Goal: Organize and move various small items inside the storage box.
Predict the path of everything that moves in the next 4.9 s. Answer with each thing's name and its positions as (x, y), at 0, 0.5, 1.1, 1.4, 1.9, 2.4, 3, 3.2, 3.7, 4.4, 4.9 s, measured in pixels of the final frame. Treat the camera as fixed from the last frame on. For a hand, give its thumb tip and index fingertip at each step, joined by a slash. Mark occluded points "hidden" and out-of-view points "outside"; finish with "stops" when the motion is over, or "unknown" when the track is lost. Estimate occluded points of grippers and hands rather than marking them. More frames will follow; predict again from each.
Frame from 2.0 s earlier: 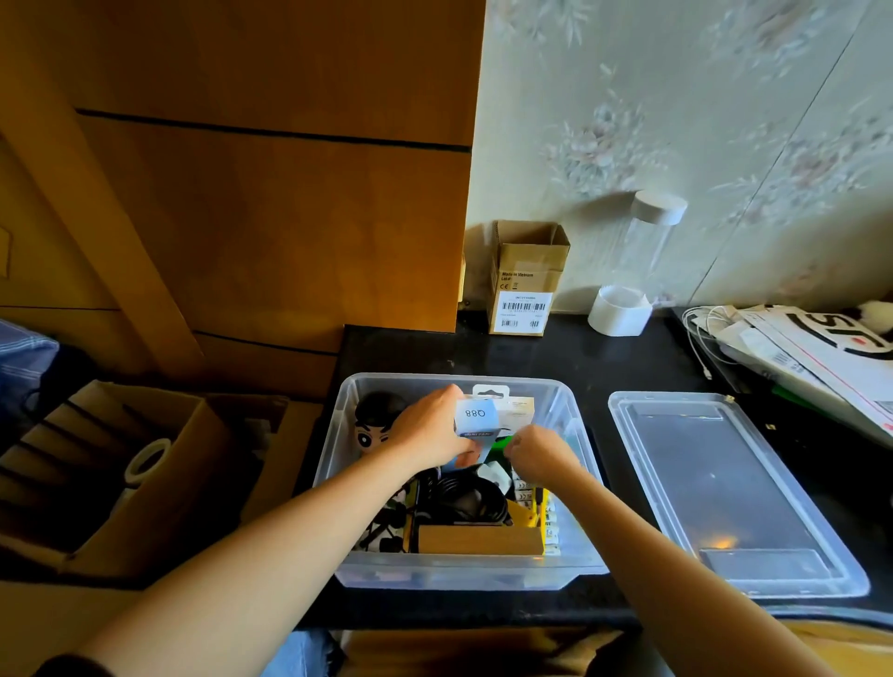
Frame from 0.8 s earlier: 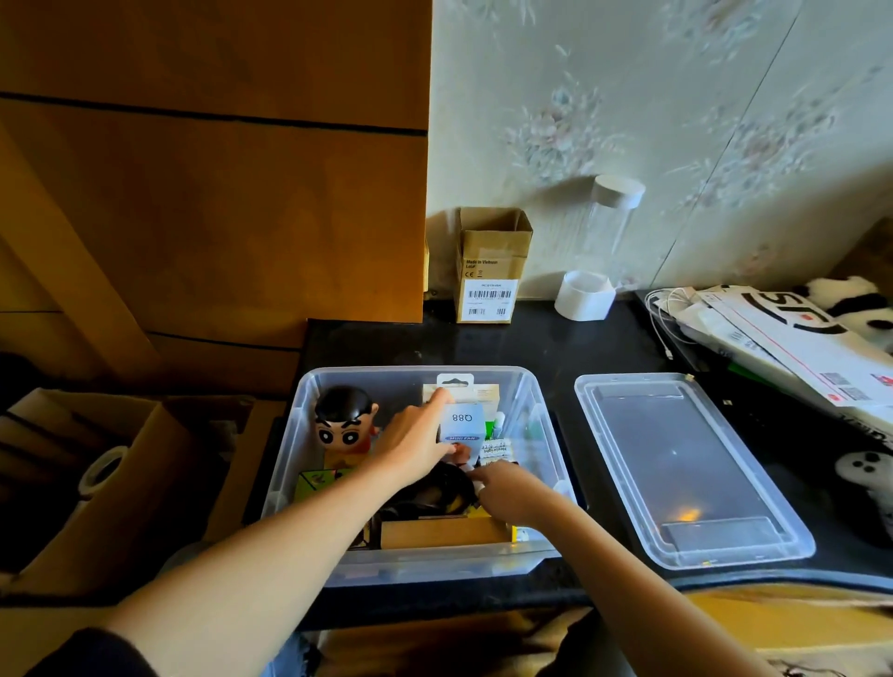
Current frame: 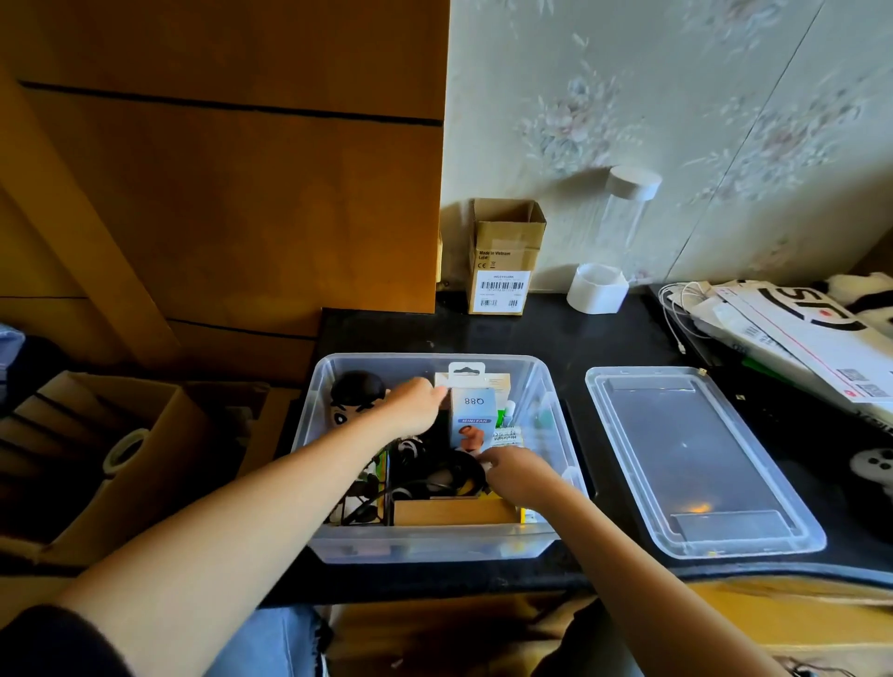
cartoon boy figurine: (356, 399) (355, 404) (341, 399) (340, 398) (336, 400) (340, 406) (354, 404) stops
small jar with black lid: hidden hidden hidden hidden (396, 422) (463, 429) (506, 448) (511, 444) (523, 461) hidden hidden
black cable bundle with white tie: (407, 458) (407, 458) (407, 458) (407, 458) (407, 458) (407, 458) (435, 467) (434, 467) (445, 438) (505, 477) (509, 473)
left hand: (442, 386)/(441, 409) (380, 425)/(369, 450) (357, 416)/(375, 424) (349, 418)/(372, 420) (349, 421)/(372, 420) (358, 426)/(375, 432) (424, 455)/(450, 447) (427, 469)/(449, 456) (449, 407)/(460, 406) (477, 469)/(467, 481) (501, 485)/(496, 472)
right hand: (493, 467)/(475, 459) (441, 414)/(424, 424) (397, 440)/(408, 430) (401, 442)/(404, 419) (382, 442)/(390, 437) (453, 404)/(435, 419) (479, 431)/(479, 434) (483, 418)/(480, 431) (491, 429)/(522, 437) (485, 432)/(479, 435) (503, 413)/(488, 424)

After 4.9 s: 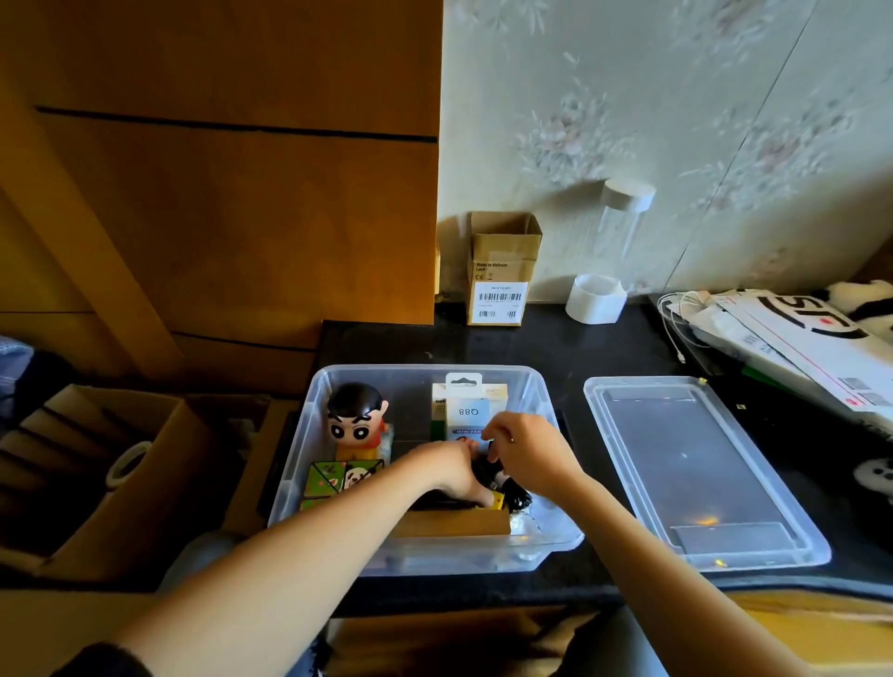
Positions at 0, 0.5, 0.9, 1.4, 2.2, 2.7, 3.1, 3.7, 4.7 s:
coiled black cable: (446, 497) (414, 443) (413, 429) (383, 400) (374, 365) (383, 396) (391, 404) (403, 443) (422, 423)
small coiled black USB cable: hidden (437, 437) (443, 424) (472, 414) (444, 460) (436, 424) (435, 420) (441, 439) (461, 426)
left hand: (496, 496)/(491, 483) (426, 419)/(434, 434) (427, 398)/(446, 415) (401, 366)/(401, 382) (368, 352)/(352, 378) (387, 386)/(394, 400) (419, 419)/(432, 412) (410, 437)/(418, 425) (368, 384)/(387, 386)
right hand: (497, 424)/(483, 435) (476, 416)/(472, 433) (434, 413)/(430, 406) (480, 397)/(455, 384) (438, 442)/(435, 452) (430, 408)/(428, 413) (421, 397)/(423, 407) (419, 392)/(419, 424) (456, 403)/(441, 408)

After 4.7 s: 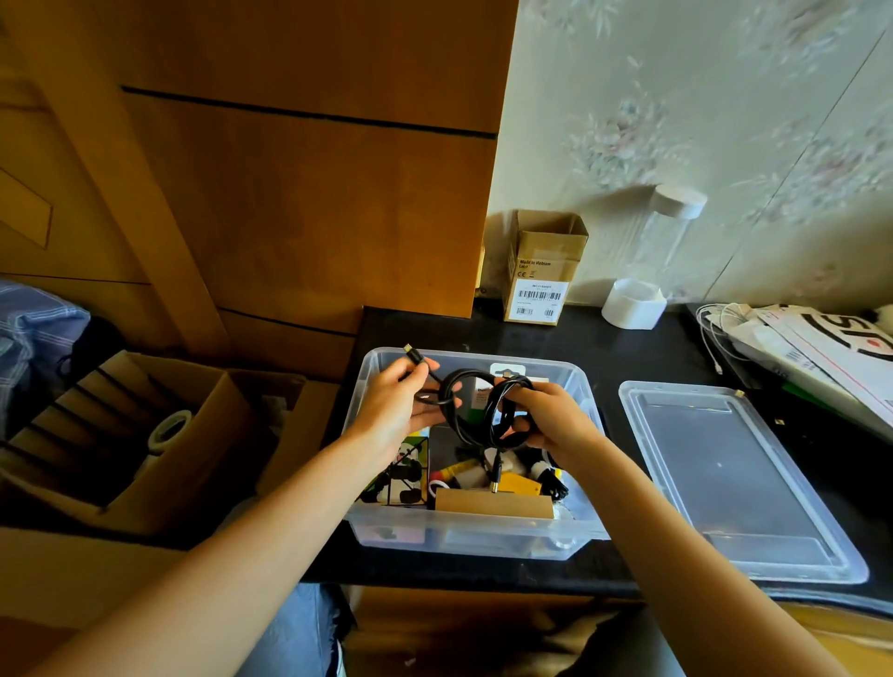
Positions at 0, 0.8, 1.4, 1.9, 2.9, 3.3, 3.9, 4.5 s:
coiled black cable: (470, 408) (465, 424) (433, 397) (461, 427) (465, 432) (468, 430) (458, 425) (458, 425)
small coiled black USB cable: (509, 413) (487, 414) (437, 407) hidden hidden hidden hidden hidden
left hand: (423, 366)/(442, 369) (456, 405)/(465, 402) (454, 377)/(452, 386) (469, 399)/(471, 401) (459, 408)/(447, 399) (466, 418)/(444, 421) (435, 415)/(433, 414) (437, 431)/(421, 457)
right hand: (505, 392)/(491, 395) (481, 391)/(482, 384) (509, 383)/(500, 384) (511, 440)/(509, 458) (486, 460)/(490, 456) (518, 431)/(516, 436) (549, 442)/(547, 429) (541, 463)/(542, 446)

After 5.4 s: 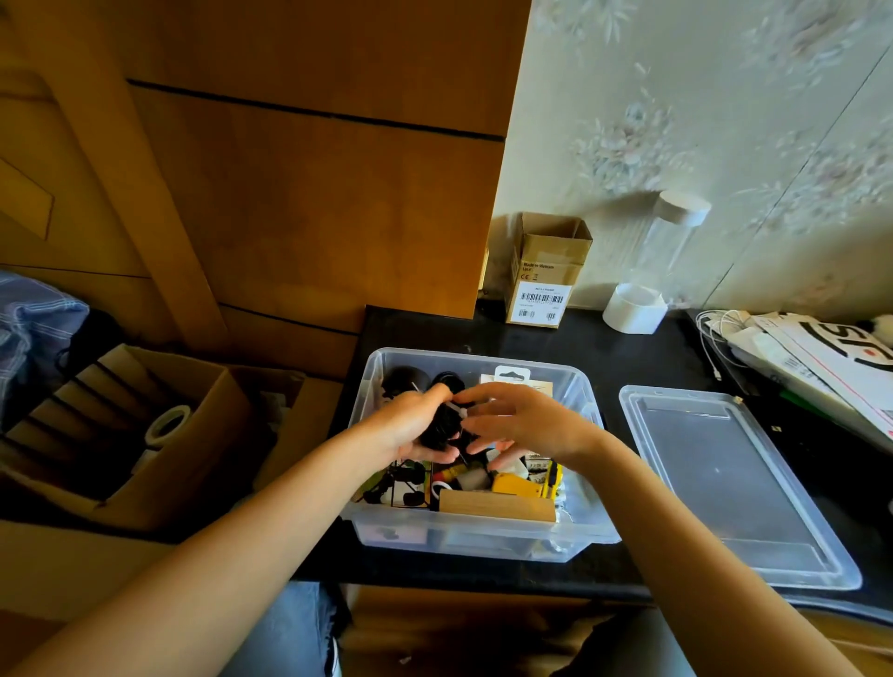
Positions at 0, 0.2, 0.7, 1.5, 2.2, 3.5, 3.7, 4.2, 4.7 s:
black cable bundle with white tie: (444, 410) (430, 393) (416, 378) (429, 397) (415, 388) (427, 396) (431, 396) (445, 387) (427, 379)
yellow tape measure: (515, 487) (515, 487) (515, 487) (515, 487) (515, 487) (566, 486) (567, 488) (566, 471) (565, 456)
small bottle with round black cap: hidden hidden hidden hidden hidden (511, 478) (520, 478) (555, 485) (555, 485)
left hand: (450, 393)/(459, 414) (433, 383)/(434, 401) (423, 375)/(422, 379) (430, 391)/(435, 384) (423, 388)/(430, 385) (431, 395)/(436, 392) (431, 392)/(437, 389) (444, 380)/(441, 396) (427, 371)/(425, 395)
right hand: (465, 423)/(453, 403) (504, 401)/(497, 410) (465, 419)/(468, 434) (466, 466)/(439, 467) (466, 484)/(453, 481) (525, 486)/(484, 475) (532, 499)/(493, 474) (506, 457)/(512, 454) (484, 418)/(482, 407)

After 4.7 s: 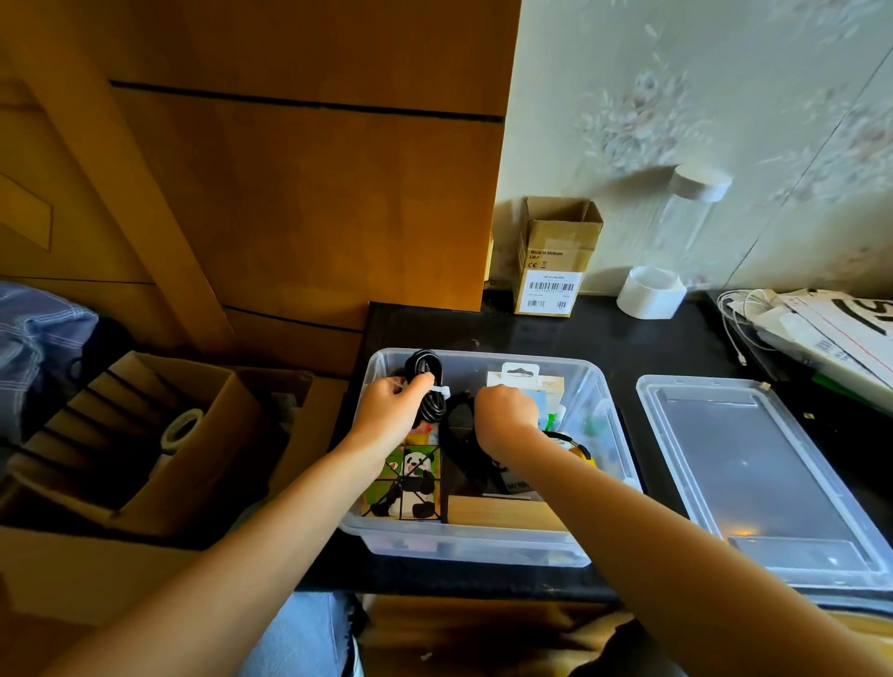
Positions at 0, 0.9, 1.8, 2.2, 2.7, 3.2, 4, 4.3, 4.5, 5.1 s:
black cable bundle with white tie: (426, 387) (455, 391) (423, 375) (458, 384) (453, 382) (442, 381) (447, 370) (450, 374) (448, 380) (458, 396)
coiled black cable: (465, 430) (479, 447) (460, 460) (475, 449) (471, 445) (460, 458) (470, 461) (474, 462) (478, 454) (484, 452)
left hand: (430, 373)/(429, 398) (463, 398)/(446, 363) (441, 373)/(414, 341) (468, 393)/(449, 361) (457, 386)/(437, 351) (457, 387)/(430, 352) (451, 381)/(434, 342) (458, 378)/(443, 345) (453, 391)/(433, 352) (463, 398)/(443, 369)
right hand: (493, 418)/(491, 406) (483, 421)/(478, 420) (456, 439)/(438, 410) (471, 444)/(470, 417) (479, 445)/(469, 408) (464, 454)/(445, 421) (451, 434)/(452, 416) (460, 451)/(458, 418) (466, 446)/(456, 413) (472, 442)/(449, 394)

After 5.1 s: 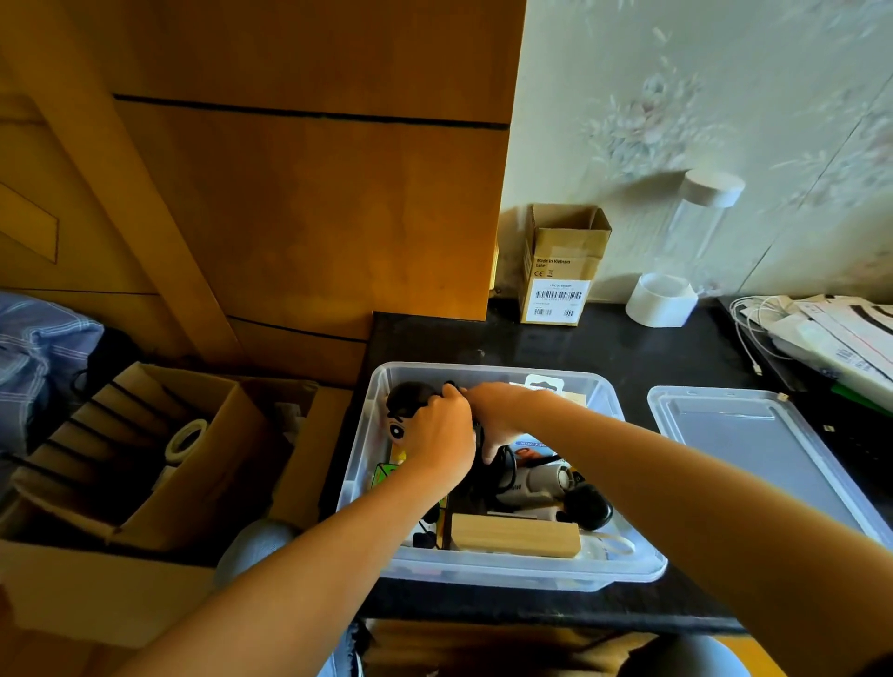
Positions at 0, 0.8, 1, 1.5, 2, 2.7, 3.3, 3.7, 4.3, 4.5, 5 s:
black cable bundle with white tie: (463, 412) (484, 442) (482, 443) (480, 444) (485, 440) (480, 438) (482, 435) (484, 440) (483, 444) (485, 443) (478, 443)
left hand: (468, 413)/(447, 384) (471, 438)/(443, 407) (470, 471)/(445, 408) (462, 455)/(448, 404) (461, 444)/(452, 405) (464, 450)/(456, 409) (473, 451)/(462, 417) (465, 434)/(458, 410) (464, 445)/(449, 402) (457, 442)/(449, 401) (463, 450)/(456, 426)
right hand: (478, 460)/(454, 408) (501, 417)/(496, 413) (508, 451)/(501, 454) (503, 443)/(495, 437) (493, 458)/(484, 440) (483, 470)/(467, 445) (487, 456)/(469, 441) (493, 454)/(470, 430) (501, 454)/(521, 473) (493, 474)/(514, 469) (490, 478)/(503, 472)

